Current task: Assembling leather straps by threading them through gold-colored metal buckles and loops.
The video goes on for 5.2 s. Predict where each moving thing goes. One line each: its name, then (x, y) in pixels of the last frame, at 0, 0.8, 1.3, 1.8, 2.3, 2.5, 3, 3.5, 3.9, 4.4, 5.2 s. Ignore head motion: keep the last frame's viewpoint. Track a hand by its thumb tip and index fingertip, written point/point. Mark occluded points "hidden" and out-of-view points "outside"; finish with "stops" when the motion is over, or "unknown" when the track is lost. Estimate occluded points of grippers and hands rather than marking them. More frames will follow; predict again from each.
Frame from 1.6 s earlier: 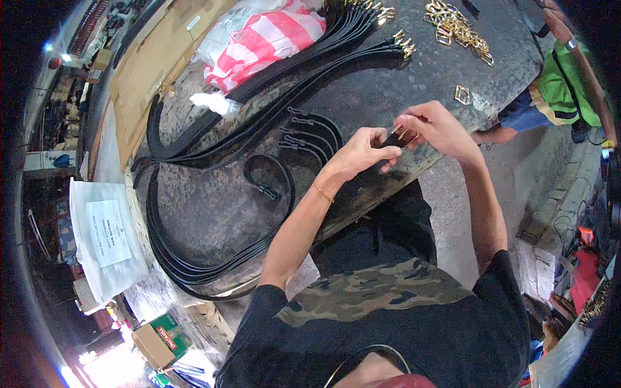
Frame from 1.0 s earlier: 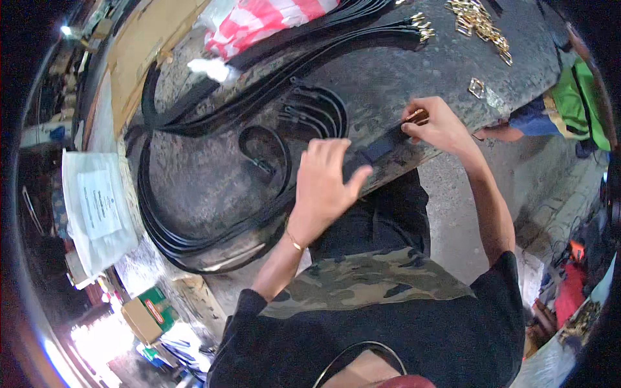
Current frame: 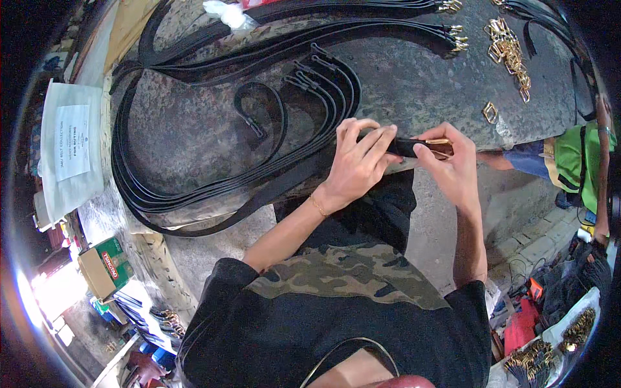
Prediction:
black leather belt with gold buckle: (296, 177) (290, 165) (391, 141) (400, 143) (338, 161) (343, 167) (354, 168) (357, 171) (366, 172) (404, 139) (376, 159)
left hand: (395, 160)/(392, 130) (396, 156)/(402, 123) (388, 155)/(402, 140) (395, 156)/(415, 135) (416, 137)/(415, 144) (416, 133)/(415, 139) (407, 138)/(412, 136) (403, 136)/(405, 138) (403, 142)/(405, 143) (405, 143)/(407, 143) (362, 185)/(348, 167)
right hand: (419, 147)/(422, 141) (411, 148)/(418, 139) (415, 152)/(420, 144) (414, 151)/(419, 149) (428, 134)/(429, 120) (423, 130)/(424, 121) (420, 119)/(418, 117) (433, 142)/(436, 129) (428, 140)/(426, 132) (441, 117)/(421, 117) (442, 126)/(439, 113)

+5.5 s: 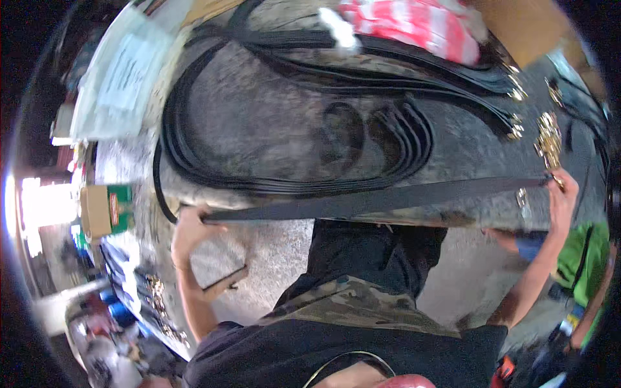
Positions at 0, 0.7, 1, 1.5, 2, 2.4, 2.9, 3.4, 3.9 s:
black leather belt with gold buckle: (340, 205) (302, 81) (315, 85) (316, 92) (309, 95) (317, 84) (328, 74) (308, 96) (304, 102)
left hand: (225, 230)/(214, 219) (135, 84)/(126, 88) (144, 81)/(145, 75) (161, 82)/(163, 78) (195, 48)/(195, 36) (199, 52)/(201, 49) (207, 45)/(190, 45) (191, 76)/(182, 59) (197, 60)/(192, 49)
right hand: (550, 183)/(551, 172) (519, 145)/(519, 138) (512, 155)/(513, 148) (518, 163)/(518, 157) (526, 165)/(532, 159) (530, 164)/(534, 152) (415, 105)/(411, 97) (409, 115)/(404, 111) (418, 111)/(410, 103)

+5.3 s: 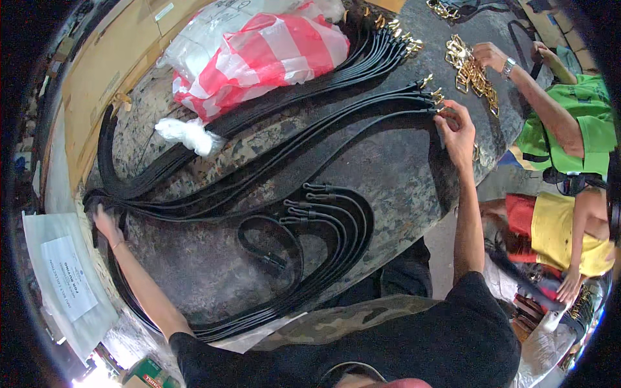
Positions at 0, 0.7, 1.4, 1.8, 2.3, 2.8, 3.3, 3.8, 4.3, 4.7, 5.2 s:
black leather belt with gold buckle: (296, 189) (264, 198) (256, 189) hidden hidden hidden hidden hidden hidden hidden hidden
black leather strap with keeper loop: hidden hidden (292, 317) (339, 309) (389, 253) (384, 264) (382, 282) (434, 271) (423, 280) (420, 283) (422, 288)
left hand: (95, 205)/(97, 206) (243, 205)/(220, 175) (347, 269)/(334, 260) (429, 219)/(408, 192) (437, 192)/(435, 210) (433, 192)/(436, 209) (429, 211)/(428, 233) (447, 254)/(436, 276) (440, 262)/(426, 278) (439, 258)/(428, 280) (436, 270)/(424, 288)
right hand: (437, 115)/(443, 105) (383, 117)/(386, 86) (341, 178)/(307, 173) (429, 177)/(423, 170) (446, 170)/(436, 172) (444, 182)/(434, 171) (443, 211)/(441, 202) (475, 213)/(465, 207) (461, 233)/(454, 223) (455, 250)/(456, 250) (479, 253)/(474, 245)

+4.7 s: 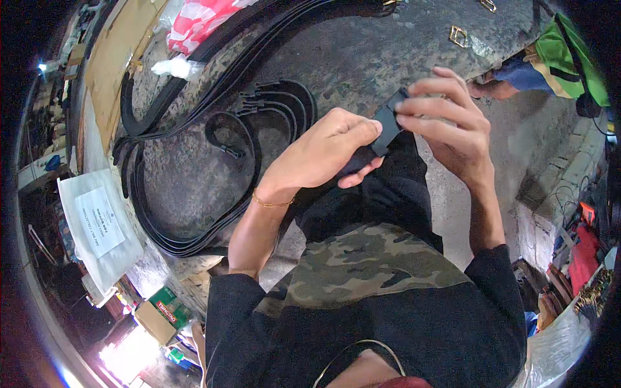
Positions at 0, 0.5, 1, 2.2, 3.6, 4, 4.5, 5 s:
black leather strap with keeper loop: (359, 160) (362, 168) (396, 150) (234, 260) (445, 106) (387, 158) (386, 142) (317, 158)
left hand: (380, 125)/(376, 162) (375, 140)/(372, 173) (391, 153)/(373, 182) (352, 105)/(356, 127) (398, 156)/(420, 102) (332, 169)/(355, 127) (386, 179)/(377, 142) (300, 111)/(334, 51)
right hand: (416, 125)/(407, 116) (451, 127)/(445, 120) (398, 127)/(403, 124) (381, 59)/(369, 28) (480, 100)/(448, 43) (494, 175)/(503, 168) (418, 161)/(387, 52) (372, 85)/(356, 79)

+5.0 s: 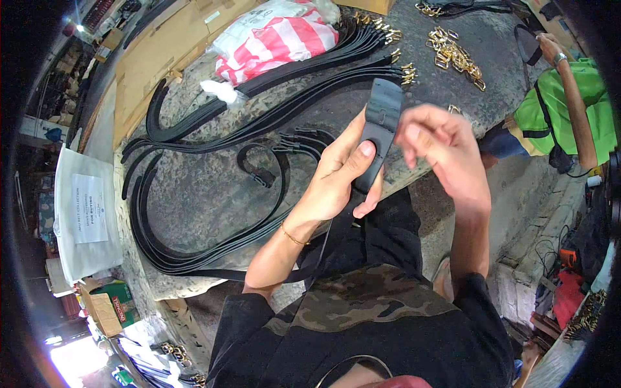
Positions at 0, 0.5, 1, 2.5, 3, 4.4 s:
black leather strap with keeper loop: (367, 175) (367, 182) (366, 191) (356, 192) (350, 188) (348, 200)
left hand: (372, 136)/(383, 110) (374, 141)/(385, 107) (384, 143)/(396, 132) (366, 157)/(378, 145) (353, 136)/(369, 162) (346, 149)/(373, 163)
right hand: (408, 132)/(396, 129) (428, 129)/(422, 134) (415, 128)/(412, 115) (388, 150)/(378, 134) (376, 147)/(370, 132) (367, 153)/(369, 154)

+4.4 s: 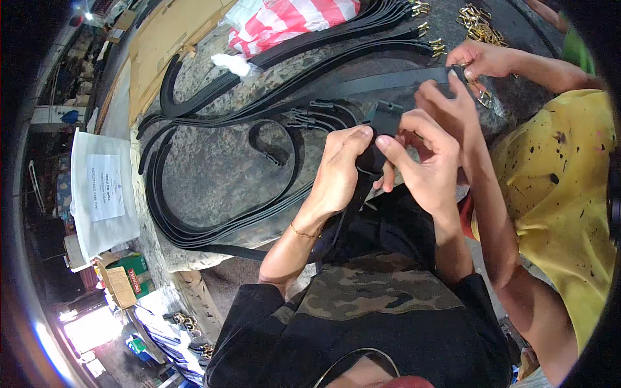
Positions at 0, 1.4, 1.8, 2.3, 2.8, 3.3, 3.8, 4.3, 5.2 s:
black leather strap with keeper loop: (361, 189) (350, 184) (348, 187) (364, 189) (357, 193) (357, 194) (361, 184) stops
left hand: (363, 132)/(393, 149) (324, 123)/(335, 130) (357, 131)/(355, 137) (360, 130)/(367, 152) (352, 154)/(381, 159) (359, 161)/(382, 170) (362, 158)/(386, 168) (355, 155)/(383, 177) (361, 135)/(390, 138)
right hand: (385, 139)/(388, 139) (376, 132)/(381, 138) (378, 131)/(380, 138) (380, 113)/(378, 119) (389, 106)/(376, 97) (371, 125)/(369, 115) (372, 113)/(368, 129) (374, 124)/(362, 115) (389, 100)/(376, 99)

